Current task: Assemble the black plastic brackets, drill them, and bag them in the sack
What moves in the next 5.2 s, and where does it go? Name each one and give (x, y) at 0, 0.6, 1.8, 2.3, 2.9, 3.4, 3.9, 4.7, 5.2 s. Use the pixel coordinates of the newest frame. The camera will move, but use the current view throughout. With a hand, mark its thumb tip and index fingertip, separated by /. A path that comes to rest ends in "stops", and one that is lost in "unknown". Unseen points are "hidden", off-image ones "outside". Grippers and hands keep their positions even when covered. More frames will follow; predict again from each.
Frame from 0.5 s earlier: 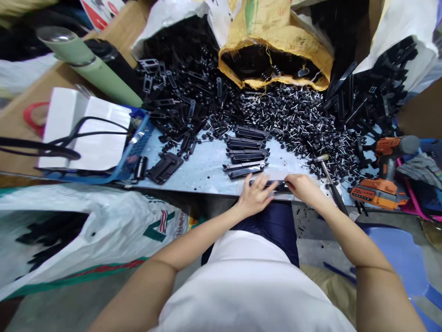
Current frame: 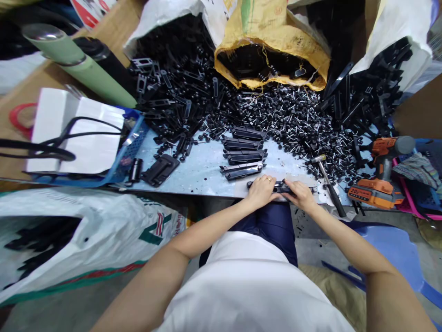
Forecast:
orange cordless drill: (383, 172) (383, 172) (383, 172) (341, 130) (235, 86) (227, 101) (220, 120) (216, 157) hidden
left hand: (280, 195)/(274, 182) (276, 196)/(274, 185) (261, 154)/(249, 139) (270, 153)/(259, 135) (270, 156)/(259, 136) (270, 155)/(258, 135) (267, 171)/(254, 150) (263, 169)/(257, 157) (253, 189)/(250, 163)
right hand: (283, 193)/(280, 181) (283, 196)/(291, 190) (362, 149)/(374, 162) (322, 128)/(321, 123) (236, 112)/(242, 108) (235, 123)/(238, 123) (231, 138)/(233, 139) (222, 171)/(224, 166) unknown

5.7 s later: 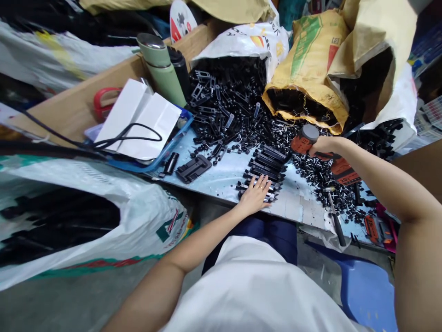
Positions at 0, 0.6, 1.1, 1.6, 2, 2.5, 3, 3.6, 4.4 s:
orange cordless drill: hidden (318, 161) (314, 171) (313, 185) (312, 199) (352, 215) (384, 229) (382, 225) (384, 222)
left hand: (271, 205)/(272, 182) (271, 204)/(271, 182) (271, 203)/(270, 182) (270, 202)/(271, 183) (268, 204)/(269, 187) (270, 208)/(273, 203) (270, 207)/(269, 206) (254, 203)/(252, 197) (262, 211)/(263, 212)

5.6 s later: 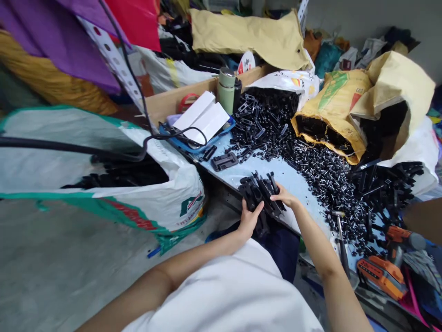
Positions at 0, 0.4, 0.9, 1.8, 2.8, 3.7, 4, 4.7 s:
bunch of black plastic brackets: (261, 195) (206, 178) (127, 168) hidden hidden hidden hidden hidden
black plastic bracket: hidden hidden hidden hidden (295, 212) (301, 208) (302, 205) (285, 213)
black slotted plastic link: hidden hidden hidden hidden (282, 190) (298, 208) hidden hidden
left hand: (262, 203)/(252, 194) (195, 172)/(195, 166) (80, 146)/(98, 149) (256, 139)/(253, 139) (282, 193)/(282, 191) (298, 209)/(303, 204) (302, 203)/(309, 196) (284, 206)/(290, 208)
right hand: (268, 200)/(266, 187) (209, 170)/(209, 155) (126, 155)/(136, 164) (305, 204)/(298, 209) (286, 214)/(281, 210) (302, 212)/(298, 200) (302, 210)/(304, 195) (369, 212)/(368, 210)

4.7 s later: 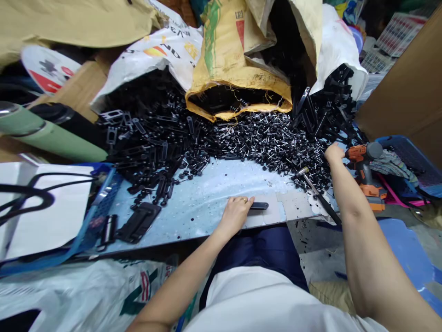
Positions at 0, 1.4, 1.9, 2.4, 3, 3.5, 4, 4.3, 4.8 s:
black plastic bracket: (254, 206) (241, 207) (239, 210) (251, 203) (251, 203) (251, 203) (252, 202) (251, 202) (261, 203)
black forked plastic arm: hidden (270, 214) (264, 213) (272, 207) (279, 206) (279, 206) (279, 206) (271, 206) hidden
left hand: (245, 204)/(255, 198) (265, 217)/(258, 199) (262, 220)/(256, 201) (269, 178)/(268, 172) (242, 178)/(245, 176) (230, 198)/(229, 202) (236, 200)/(236, 195) (234, 201)/(234, 198) (263, 213)/(262, 197)
right hand: (329, 143)/(328, 140) (271, 220)/(274, 214) (267, 216)/(270, 211) (275, 210)/(278, 203) (301, 158)/(298, 158) (295, 173)/(291, 168) (270, 194)/(266, 193) (268, 198)/(265, 201) (265, 203)/(261, 201)

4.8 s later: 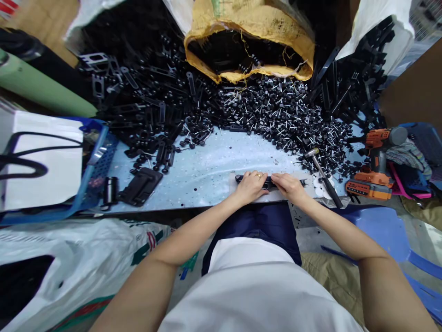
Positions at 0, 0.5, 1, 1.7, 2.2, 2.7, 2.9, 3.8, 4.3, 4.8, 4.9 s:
black plastic bracket: (267, 182) (267, 181) (277, 229) (243, 151) (236, 145) stops
black plastic bracket: hidden hidden hidden hidden (296, 114) (268, 180) (259, 172) (279, 177) (263, 189) stops
black slotted plastic link: hidden hidden hidden hidden hidden (202, 119) (238, 159) (247, 184) (251, 196) hidden hidden
left hand: (269, 192)/(268, 176) (256, 198)/(261, 182) (256, 202)/(254, 210) (258, 156)/(247, 142) (193, 113)/(188, 111) (204, 123)/(204, 124) (234, 156)/(233, 162) (270, 177)/(273, 165) (249, 184)/(244, 171) (258, 191)/(267, 187) (257, 190)/(265, 186)
right hand: (272, 182)/(267, 180) (274, 190)/(279, 177) (295, 226)/(292, 212) (309, 95)/(316, 92) (292, 120)/(298, 113) (270, 183)/(272, 175) (259, 177)/(256, 166) (273, 183)/(271, 163) (293, 161)/(293, 151) (338, 116)/(333, 111) (337, 115)/(330, 112)

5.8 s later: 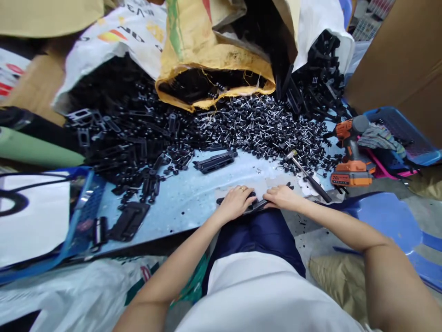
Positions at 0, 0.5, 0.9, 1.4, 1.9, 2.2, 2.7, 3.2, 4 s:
black plastic bracket: (238, 198) (235, 202) (243, 191) (243, 191) (243, 191) (240, 190) (243, 190) (253, 194) (222, 180)
left hand: (255, 199)/(255, 192) (259, 206)/(251, 195) (257, 178)/(257, 171) (250, 149)/(253, 150) (221, 178)/(220, 181) (223, 186)/(220, 190) (227, 187)/(223, 186) (251, 194)/(246, 195) (235, 181)/(229, 169)
right hand: (264, 209)/(267, 201) (259, 202)/(263, 198) (264, 199)/(267, 192) (260, 148)/(258, 147) (260, 183)/(261, 183) (259, 188)/(258, 189) (260, 191)/(257, 190) (266, 203)/(278, 195) (227, 121)/(229, 120)

